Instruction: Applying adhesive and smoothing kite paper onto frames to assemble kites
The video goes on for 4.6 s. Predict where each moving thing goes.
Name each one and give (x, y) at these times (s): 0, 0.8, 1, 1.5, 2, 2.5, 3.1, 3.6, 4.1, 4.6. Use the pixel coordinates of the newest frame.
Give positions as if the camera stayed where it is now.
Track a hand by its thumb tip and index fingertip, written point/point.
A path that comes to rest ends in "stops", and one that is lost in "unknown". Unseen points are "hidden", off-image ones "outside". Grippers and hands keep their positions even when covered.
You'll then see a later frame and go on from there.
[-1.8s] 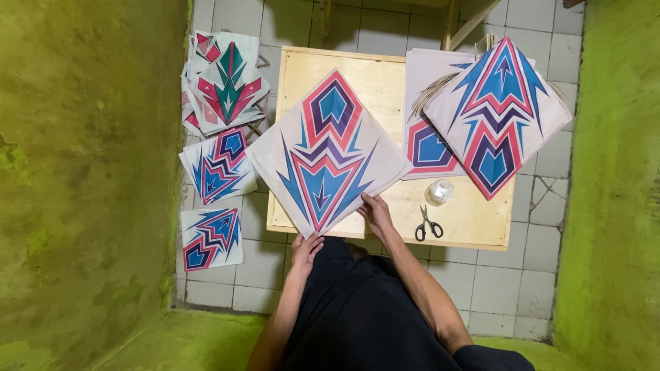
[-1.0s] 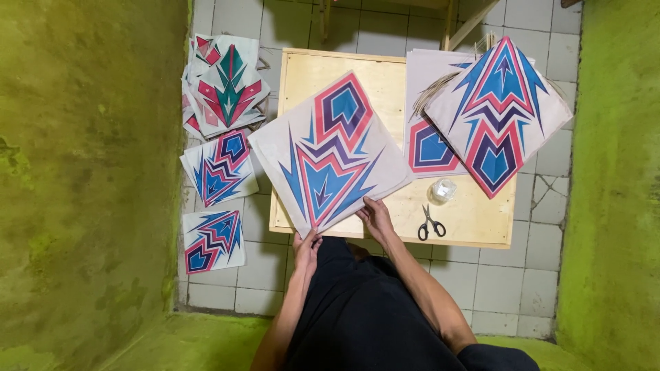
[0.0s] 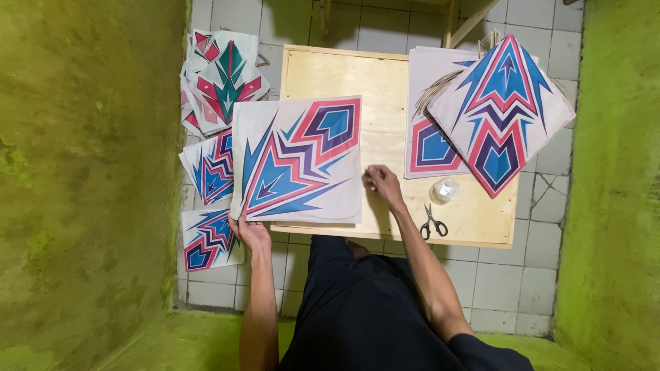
white paper kite with blue, pink and purple pattern: (298, 160) (302, 166) (303, 167) (301, 163) (301, 164) (307, 167) (315, 169) (311, 170) (308, 167) (309, 160)
left hand: (243, 208)/(225, 212) (246, 213)/(230, 216) (247, 213)/(229, 216) (248, 214)/(231, 216) (246, 213)/(230, 216) (248, 208)/(234, 209) (242, 186)/(226, 183) (237, 179)/(226, 177) (342, 169)/(345, 162) (370, 165)/(364, 167)
right hand: (368, 168)/(368, 167) (360, 172)/(361, 168) (361, 172)/(360, 169) (361, 168)/(361, 156) (362, 162)/(363, 162) (365, 165)/(366, 164) (383, 169)/(380, 171) (391, 169)/(390, 168) (384, 163)/(386, 164) (366, 173)/(365, 166)

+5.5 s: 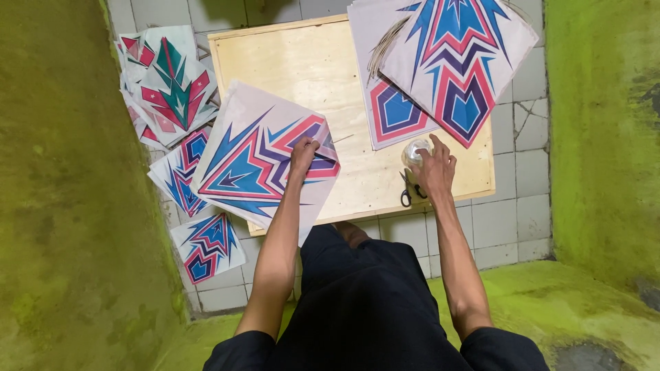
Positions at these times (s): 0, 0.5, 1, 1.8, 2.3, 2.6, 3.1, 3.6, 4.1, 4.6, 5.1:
right hand: (412, 166)/(419, 154) (409, 167)/(415, 156) (411, 166)/(415, 153) (363, 159)/(359, 145) (356, 155)/(347, 136) (352, 157)/(343, 138) (352, 154)/(344, 137) (355, 153)/(347, 138) (349, 159)/(342, 139) (346, 154)/(335, 143) (345, 157)/(334, 143)

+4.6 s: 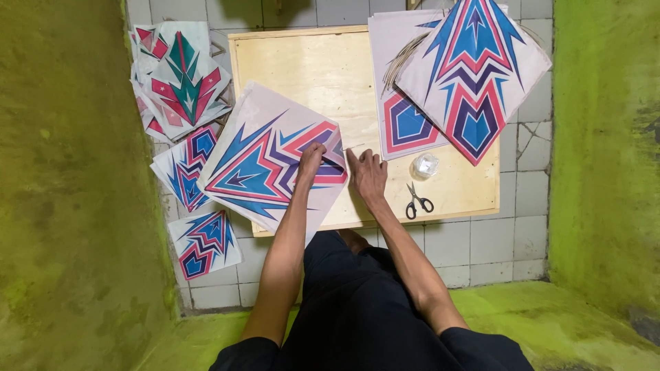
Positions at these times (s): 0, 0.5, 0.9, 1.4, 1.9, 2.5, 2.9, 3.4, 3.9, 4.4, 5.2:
left hand: (326, 150)/(327, 152) (327, 149)/(328, 151) (329, 146)/(331, 150) (348, 169)/(351, 155) (369, 171)/(365, 149) (375, 172)/(373, 148) (360, 176)/(355, 152) (353, 176)/(348, 151) (351, 185)/(350, 162) (363, 197)/(367, 183) (417, 180)/(417, 180)
right hand: (358, 163)/(348, 152) (356, 167)/(347, 151) (386, 177)/(383, 157) (389, 202)/(385, 184) (394, 202)/(392, 185) (396, 201)/(395, 184) (394, 200)/(393, 183) (399, 190)/(398, 177) (405, 198)/(409, 190) (427, 194)/(432, 175) (438, 188)/(439, 165)

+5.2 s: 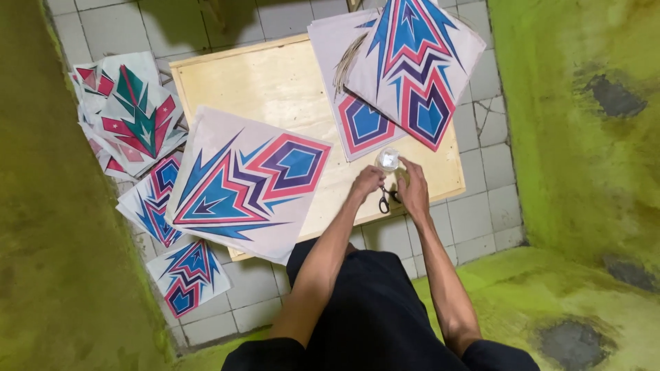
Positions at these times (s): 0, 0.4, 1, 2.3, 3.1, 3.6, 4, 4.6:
left hand: (383, 174)/(384, 174) (384, 172)/(382, 169) (378, 164)/(380, 163) (383, 162)/(385, 164) (381, 168)/(380, 170) (382, 176)/(382, 176) (381, 176)/(381, 176) (355, 183)/(359, 187)
right hand: (402, 179)/(399, 157) (395, 181)/(390, 162) (388, 178)/(385, 159) (392, 178)/(390, 161) (388, 189)/(383, 172) (393, 193)/(394, 178) (389, 194)/(395, 182) (378, 197)/(384, 193)

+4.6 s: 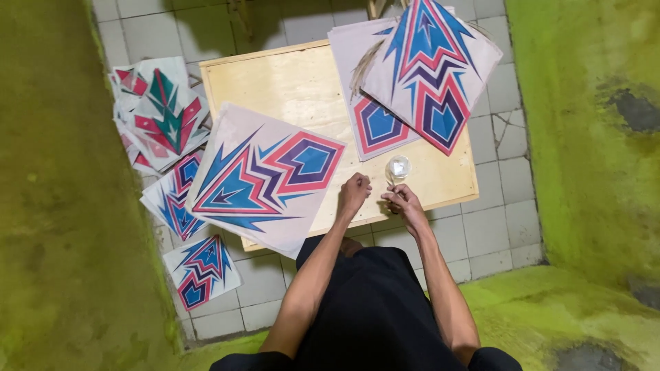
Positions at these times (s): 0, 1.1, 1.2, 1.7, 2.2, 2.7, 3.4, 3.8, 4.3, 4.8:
left hand: (366, 180)/(370, 184) (306, 215)/(313, 218) (314, 214)/(321, 217) (320, 213)/(329, 218) (319, 207)/(330, 210) (313, 203)/(324, 208) (320, 200)/(331, 205) stops
right hand: (388, 195)/(394, 192) (361, 195)/(363, 207) (358, 200)/(357, 206) (360, 188)/(357, 202) (350, 194)/(354, 194) (341, 198)/(347, 200) (341, 198)/(341, 196) (338, 200)/(342, 199) (347, 192)/(345, 196) (343, 197)/(345, 194)

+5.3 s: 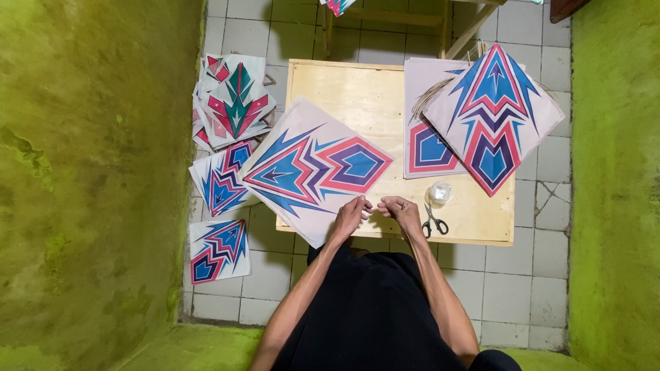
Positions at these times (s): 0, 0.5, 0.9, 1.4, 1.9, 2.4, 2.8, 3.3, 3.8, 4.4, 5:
left hand: (361, 197)/(370, 208) (365, 199)/(372, 209) (365, 199)/(372, 209) (380, 192)/(387, 187) (378, 176)/(388, 186) (393, 183)/(401, 175) (395, 177)/(401, 189) (412, 192)/(419, 187) (408, 189)/(415, 188) (406, 193)/(416, 185) (394, 189)/(394, 183)
right hand: (385, 201)/(382, 199) (391, 192)/(389, 208) (380, 202)/(381, 199) (388, 192)/(384, 198) (387, 196)/(386, 201) (403, 192)/(394, 185) (399, 200)/(405, 214) (424, 201)/(416, 196) (421, 201)/(413, 201) (408, 199)/(415, 215) (401, 202)/(395, 183)

